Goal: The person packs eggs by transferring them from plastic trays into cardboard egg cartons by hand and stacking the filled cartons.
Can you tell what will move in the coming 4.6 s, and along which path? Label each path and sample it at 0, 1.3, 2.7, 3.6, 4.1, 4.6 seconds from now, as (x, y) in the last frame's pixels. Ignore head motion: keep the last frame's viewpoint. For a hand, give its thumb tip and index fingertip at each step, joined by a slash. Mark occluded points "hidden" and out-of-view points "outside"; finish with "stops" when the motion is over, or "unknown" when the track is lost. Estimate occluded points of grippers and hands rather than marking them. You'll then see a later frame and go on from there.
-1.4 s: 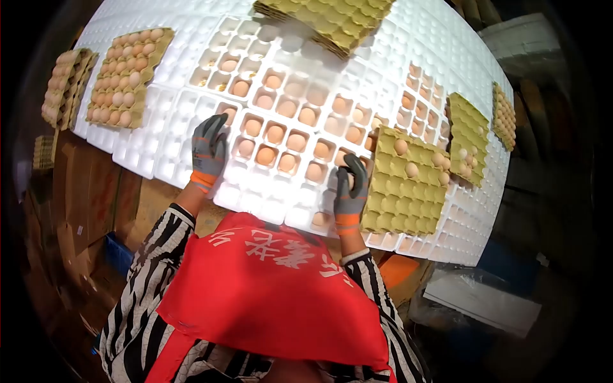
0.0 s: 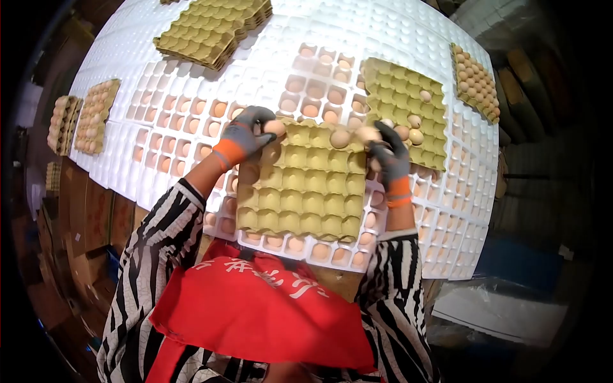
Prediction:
yellow-green cardboard egg tray: (302, 180) (302, 180) (294, 173) (329, 118) outside (166, 30)
left hand: (271, 135)/(271, 118) (156, 185)/(156, 168) (233, 192)/(232, 162) (161, 189)/(160, 172) (136, 188)/(130, 174) (108, 175)/(105, 160)
right hand: (373, 144)/(373, 123) (195, 200)/(201, 188) (361, 212)/(368, 200) (375, 213)/(387, 195) (201, 66)/(213, 39) (186, 43)/(196, 24)

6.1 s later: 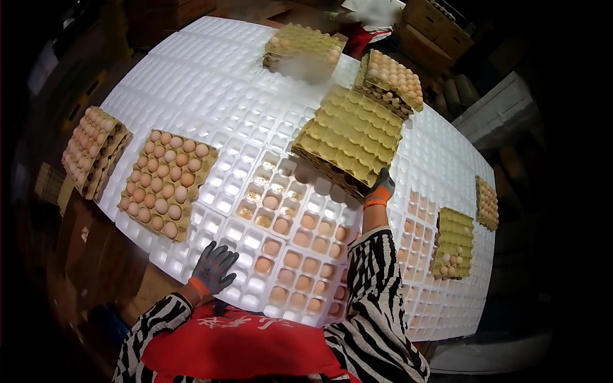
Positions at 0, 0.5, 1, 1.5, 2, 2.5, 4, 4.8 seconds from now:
brown egg: (170, 229) (170, 229) (170, 229) (171, 230) (197, 226) (203, 226) hidden hidden
brown egg: (174, 211) (174, 211) (174, 211) (174, 211) (174, 211) (195, 201) hidden hidden
brown egg: (157, 222) (157, 222) (157, 222) (150, 215) (144, 207) hidden hidden hidden
pale egg: (161, 205) (161, 205) (161, 205) (161, 205) (161, 205) (151, 186) hidden hidden
left hand: (234, 277)/(236, 256) (233, 276)/(236, 255) (233, 275)/(236, 253) (159, 239)/(158, 222) (140, 212)/(146, 201) (149, 194)/(155, 178) (250, 312)/(263, 300) (156, 238)/(161, 223)
right hand: (383, 168)/(375, 170) (377, 174)/(370, 177) (348, 158)/(352, 148) (185, 234)/(184, 215) (182, 221)/(181, 213) (182, 205)/(191, 191) (324, 322)/(331, 315) (262, 290)/(268, 276)

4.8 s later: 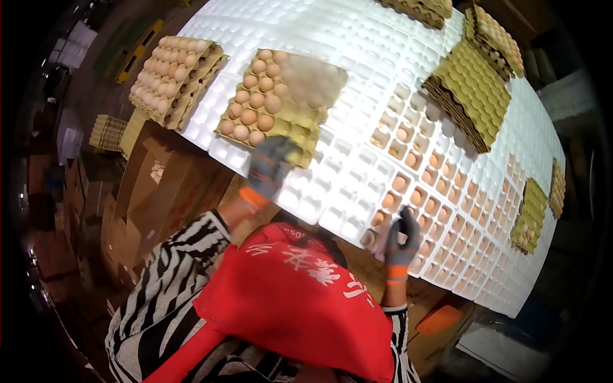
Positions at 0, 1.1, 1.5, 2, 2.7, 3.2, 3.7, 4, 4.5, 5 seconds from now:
brown egg: hidden (287, 103) (329, 142) (376, 189) hidden hidden hidden hidden hidden hidden
brown egg: hidden hidden hidden (315, 100) (315, 100) (315, 100) (348, 103) hidden hidden hidden
brown egg: hidden hidden hidden hidden hidden hidden hidden (336, 78) (333, 69) (397, 146)
left hand: (283, 165)/(296, 146) (235, 103)/(242, 90) (250, 106)/(259, 90) (335, 178)/(342, 163) (358, 199)/(373, 186) (291, 101)/(304, 86) (266, 69)/(274, 64) (278, 91)/(282, 82) (301, 84)/(307, 72) (373, 142)/(378, 130)
right hand: (400, 227)/(409, 212) (275, 112)/(283, 97) (273, 105)/(277, 95) (370, 198)/(387, 186) (373, 206)/(381, 188) (328, 122)/(332, 104) (337, 84)/(340, 79) (338, 80)/(344, 74) (331, 78)/(344, 67) (400, 150)/(412, 140)

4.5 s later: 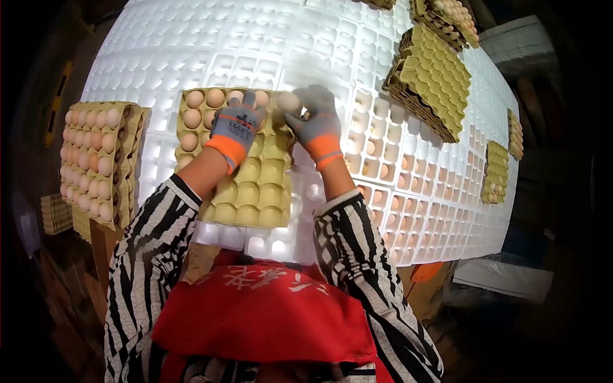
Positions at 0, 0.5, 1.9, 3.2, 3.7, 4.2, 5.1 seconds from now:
brown egg: (288, 103) (372, 169) hidden hidden hidden hidden hidden
brown egg: hidden hidden hidden (356, 136) (458, 175) hidden hidden
brown egg: hidden hidden hidden (213, 119) (436, 167) (444, 158) hidden
left hand: (252, 130)/(255, 113) (350, 177)/(352, 161) (226, 128)/(230, 118) (204, 128)/(208, 111) (431, 171)/(432, 155) (434, 153)/(439, 140) (296, 194)/(299, 171)
right hand: (290, 117)/(301, 97) (377, 172)/(386, 158) (260, 100)/(256, 87) (367, 146)/(360, 140) (460, 178)/(462, 175) (465, 163)/(467, 156) (419, 159)/(420, 151)

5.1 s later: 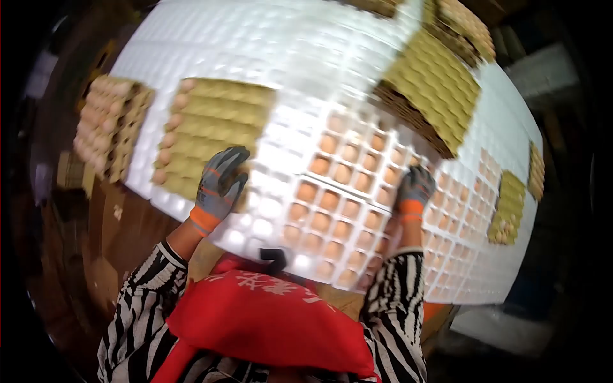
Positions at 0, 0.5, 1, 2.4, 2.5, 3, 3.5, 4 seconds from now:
brown egg: (181, 100) (148, 106) (164, 96) (254, 155) (306, 215) hidden hidden hidden
brown egg: (159, 176) (158, 174) (136, 168) hidden hidden hidden hidden hidden
brown egg: (188, 85) (188, 85) (188, 85) (276, 127) (324, 187) hidden hidden hidden
brown egg: (164, 157) (164, 157) (164, 157) (170, 138) (171, 138) (250, 250) (300, 254) hidden
left hand: (241, 177)/(242, 153) (167, 177)/(152, 159) (135, 168)/(138, 157) (161, 150)/(169, 129) (162, 148)/(168, 128) (243, 258)/(247, 239) (267, 240)/(270, 219) (277, 194)/(278, 171)
right hand: (407, 173)/(411, 165) (168, 111)/(174, 97) (178, 98)/(181, 87) (262, 133)/(273, 121) (312, 194)/(320, 180) (290, 273)/(295, 258) (302, 256)/(302, 236) (304, 211)/(312, 192)

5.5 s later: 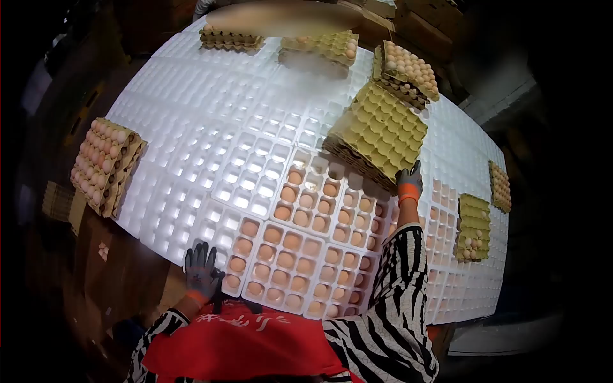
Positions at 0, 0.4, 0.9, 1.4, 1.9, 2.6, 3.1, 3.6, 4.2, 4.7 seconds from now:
yellow-green cardboard egg tray: (380, 127) (378, 131) (379, 131) (379, 131) (379, 131) (379, 131) (379, 131) (379, 131) (381, 130) (373, 114)
cardboard tray full of eggs: (102, 161) (102, 161) (102, 161) (99, 162) (104, 160) (117, 178) (199, 226) (200, 231) (224, 203) (224, 203)
stack of empty cardboard egg trays: (375, 138) (375, 138) (375, 138) (375, 138) (375, 138) (375, 138) (375, 138) (375, 138) (376, 138) (370, 122)
left hand: (222, 278)/(213, 251) (224, 276)/(214, 249) (200, 267)/(193, 244) (76, 160)/(77, 155) (85, 148)/(92, 145) (97, 176)/(103, 169) (162, 204)/(167, 199) (185, 196)/(183, 176) (353, 143)/(337, 135) (328, 128)/(317, 122)
right hand: (405, 169)/(419, 160) (364, 142)/(374, 128) (254, 173)/(255, 156) (111, 177)/(124, 171) (104, 172)/(117, 166) (144, 199)/(160, 192) (240, 251)/(246, 239) (300, 240)/(316, 230) (401, 175)/(406, 172) (383, 177)/(398, 164)

